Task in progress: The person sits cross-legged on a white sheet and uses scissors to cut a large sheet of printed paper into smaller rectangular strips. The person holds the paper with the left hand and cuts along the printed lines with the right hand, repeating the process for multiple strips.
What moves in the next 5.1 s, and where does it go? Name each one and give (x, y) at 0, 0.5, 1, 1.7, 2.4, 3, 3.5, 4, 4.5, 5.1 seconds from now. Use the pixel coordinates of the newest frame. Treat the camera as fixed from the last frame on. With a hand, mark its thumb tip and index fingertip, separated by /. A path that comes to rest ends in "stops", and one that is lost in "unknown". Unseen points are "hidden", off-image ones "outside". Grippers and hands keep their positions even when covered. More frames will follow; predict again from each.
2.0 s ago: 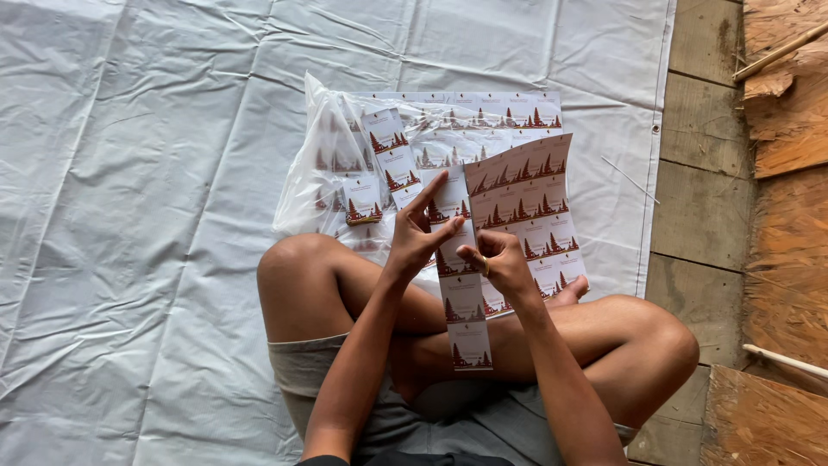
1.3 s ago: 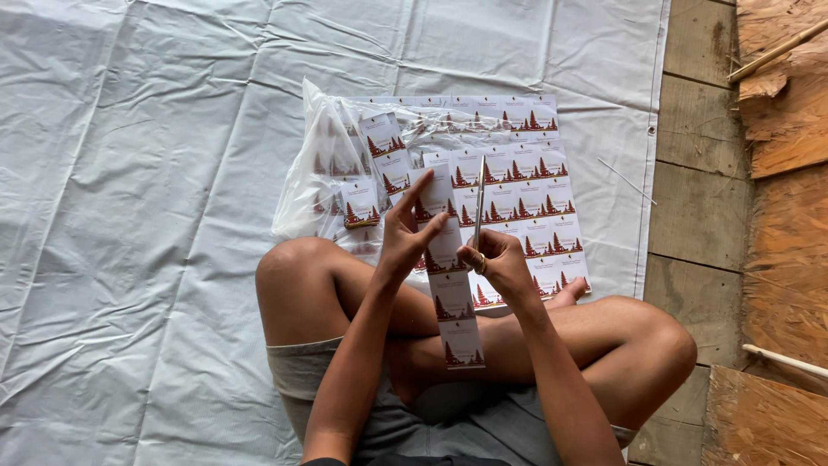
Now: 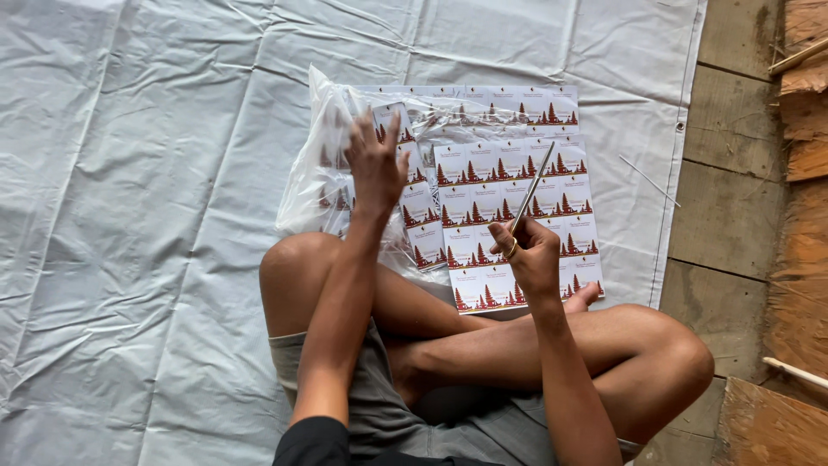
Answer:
metal scissors with gold handles: (525, 207) (537, 207) (540, 213) (539, 222) (476, 285) (476, 274) stops
large printed paper sheet: (517, 224) (534, 233) (576, 229) (534, 212) (496, 162) (497, 163) (494, 165) (492, 167) stops
left hand: (409, 157)/(401, 107) (464, 282)/(457, 247) (481, 268)/(503, 253) (479, 253)/(489, 228) (455, 219)/(443, 186) (459, 223)/(440, 189) (455, 222)/(437, 185) (460, 226)/(441, 187) stops
right hand: (490, 224)/(496, 238) (500, 221)/(506, 235) (506, 224)/(514, 237) (503, 236)/(505, 250) (459, 296)/(466, 319) (459, 287)/(469, 307) (463, 285)/(472, 305) (462, 286)/(476, 303) (457, 289)/(476, 305) (461, 288)/(481, 309)

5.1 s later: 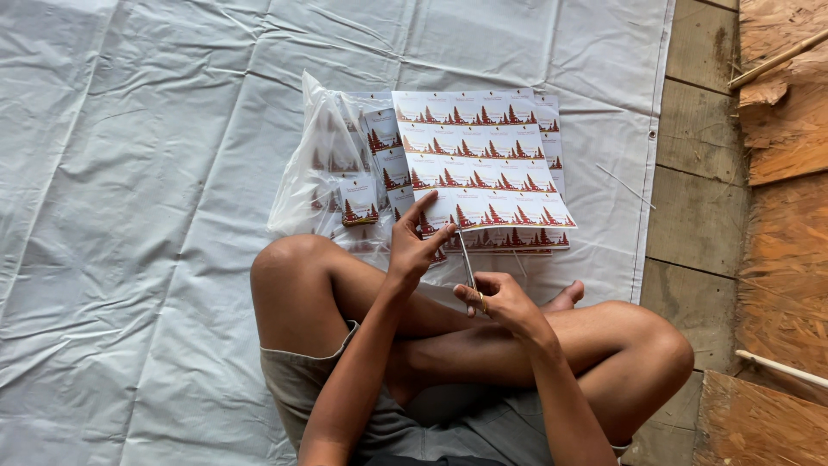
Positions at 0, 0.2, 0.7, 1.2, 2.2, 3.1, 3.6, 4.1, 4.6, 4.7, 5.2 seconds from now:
left hand: (452, 226)/(430, 187) (452, 226)/(430, 188) (453, 227)/(430, 189) (453, 226)/(430, 191) (439, 207)/(427, 184) (448, 216)/(434, 185) stops

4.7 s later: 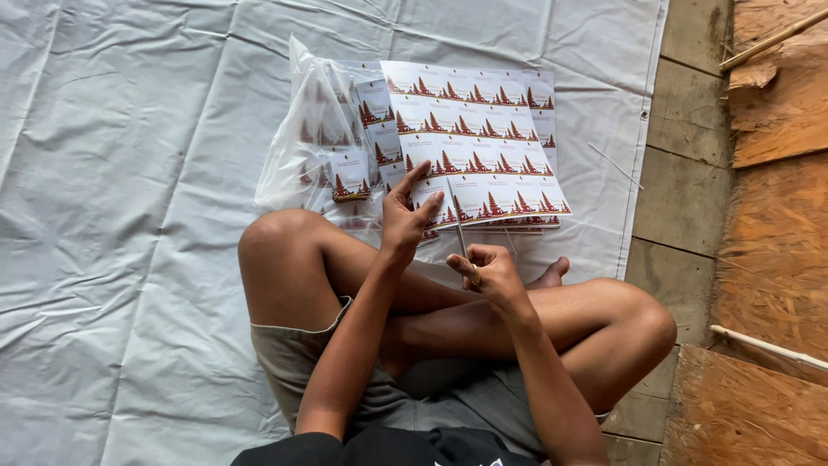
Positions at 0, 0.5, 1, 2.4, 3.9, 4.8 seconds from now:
right hand: (449, 253)/(462, 271) (446, 252)/(460, 271) (458, 237)/(453, 260) (453, 240)/(459, 261) (442, 260)/(460, 276) (456, 248)/(456, 269)

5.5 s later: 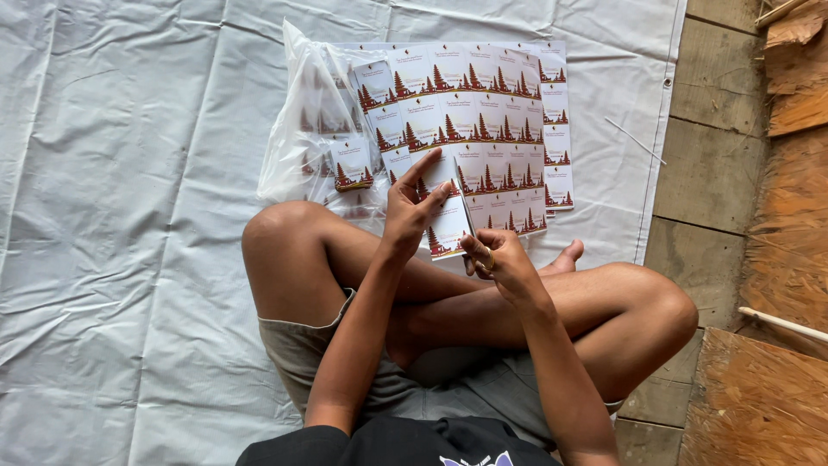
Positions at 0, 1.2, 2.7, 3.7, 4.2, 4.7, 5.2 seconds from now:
large printed paper sheet: (472, 148) (470, 148) (483, 159) (482, 164) (480, 163) (478, 167) (482, 174)
left hand: (450, 186)/(436, 147) (451, 188)/(433, 145) (457, 207)/(428, 145) (459, 209)/(429, 148) (458, 209)/(429, 149) (445, 175)/(438, 140) (452, 191)/(434, 143)

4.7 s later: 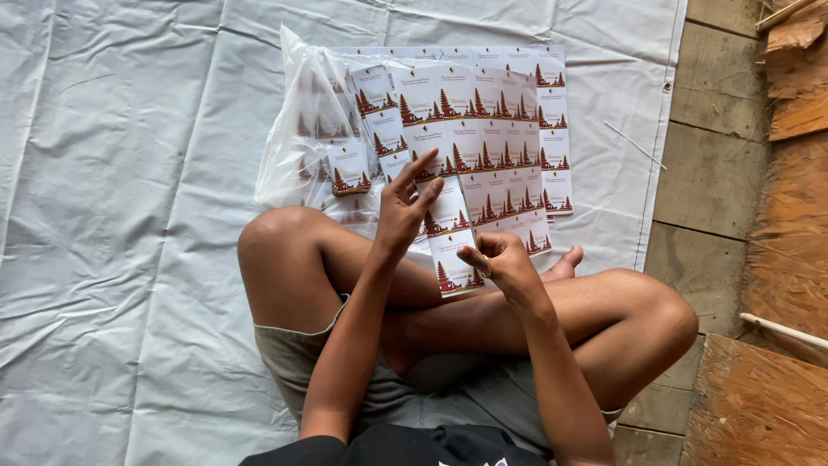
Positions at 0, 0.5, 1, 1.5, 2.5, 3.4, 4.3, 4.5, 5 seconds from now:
large printed paper sheet: (476, 173) (480, 180) (480, 181) (477, 180) (476, 185) (473, 176) (487, 185) stops
left hand: (443, 182)/(435, 147) (449, 198)/(432, 149) (447, 200)/(429, 153) (446, 199)/(428, 153) (447, 197)/(428, 151) (441, 191)/(422, 127) (453, 206)/(434, 141) stops

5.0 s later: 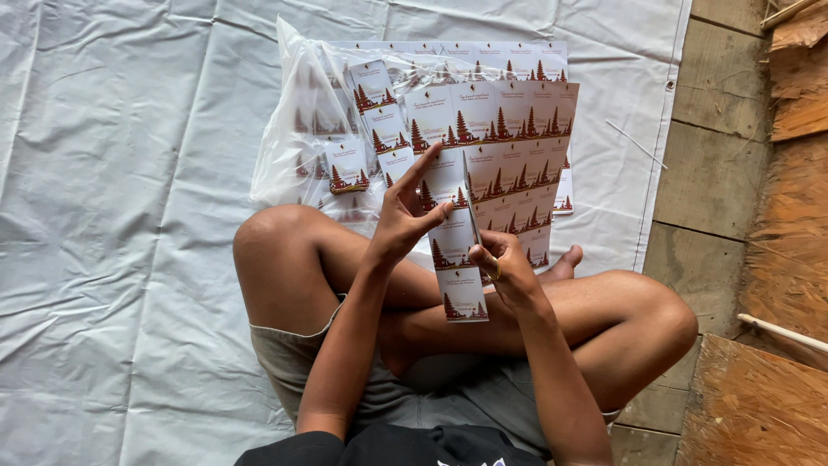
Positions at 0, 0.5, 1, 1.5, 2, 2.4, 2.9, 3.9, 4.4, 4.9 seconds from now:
metal scissors with gold handles: (475, 225) (475, 224) (474, 227) (474, 236) (477, 222) (477, 220) (476, 220) (478, 215) (474, 220) (494, 219)
large printed paper sheet: (490, 186) (488, 188) (484, 189) (484, 192) (494, 195) (496, 196) (493, 196) (494, 202) (491, 204) (512, 199)
left hand: (453, 208)/(435, 145) (452, 208)/(433, 145) (451, 208)/(432, 146) (448, 171)/(436, 131) (460, 190)/(446, 142) (461, 196)/(446, 145) (460, 192)/(444, 140) (454, 193)/(441, 145) (439, 187)/(435, 140) (444, 201)/(436, 141)
right hand: (459, 241)/(468, 260) (463, 246)/(469, 261) (462, 247)/(475, 262) (458, 256)/(473, 268) (459, 238)/(472, 261) (460, 238)/(474, 257) (460, 239)/(479, 259) (470, 240)/(470, 261) (468, 250)/(477, 262) (483, 249)/(486, 265)

